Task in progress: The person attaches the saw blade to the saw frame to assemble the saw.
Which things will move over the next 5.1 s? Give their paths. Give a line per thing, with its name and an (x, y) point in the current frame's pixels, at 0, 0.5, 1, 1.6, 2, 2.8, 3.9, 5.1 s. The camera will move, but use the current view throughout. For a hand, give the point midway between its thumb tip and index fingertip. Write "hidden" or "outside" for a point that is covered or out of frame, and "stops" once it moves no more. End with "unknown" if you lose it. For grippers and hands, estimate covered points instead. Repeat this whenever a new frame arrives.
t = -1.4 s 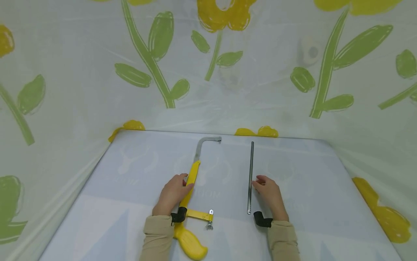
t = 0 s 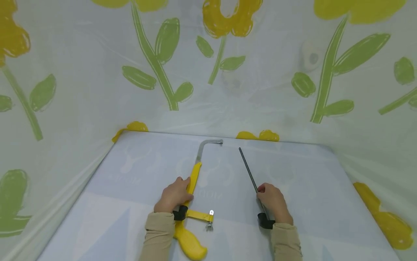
thin metal saw blade: (252, 178) (253, 175) (246, 173) (236, 174) (228, 177) (221, 178) (223, 177) (219, 176)
right hand: (259, 194) (256, 187) (246, 183) (234, 183) (226, 186) (220, 186) (221, 185) (217, 185)

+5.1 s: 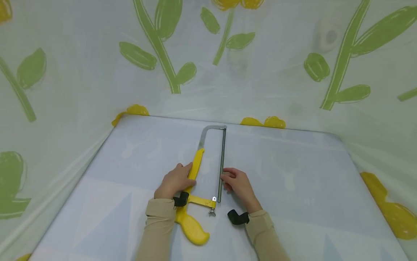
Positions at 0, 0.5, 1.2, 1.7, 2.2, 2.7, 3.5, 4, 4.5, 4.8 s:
right hand: (220, 173) (219, 171) (218, 169) (217, 169) (218, 170) (219, 170) (222, 173) (220, 176) (219, 176) (220, 182)

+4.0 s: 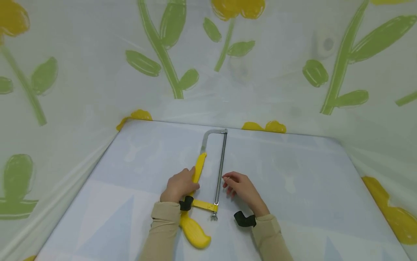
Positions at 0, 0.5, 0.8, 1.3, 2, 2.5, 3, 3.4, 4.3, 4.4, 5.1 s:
right hand: (222, 179) (220, 179) (222, 184) (223, 198) (220, 219) (218, 229) (213, 229) (212, 226) (216, 225) stops

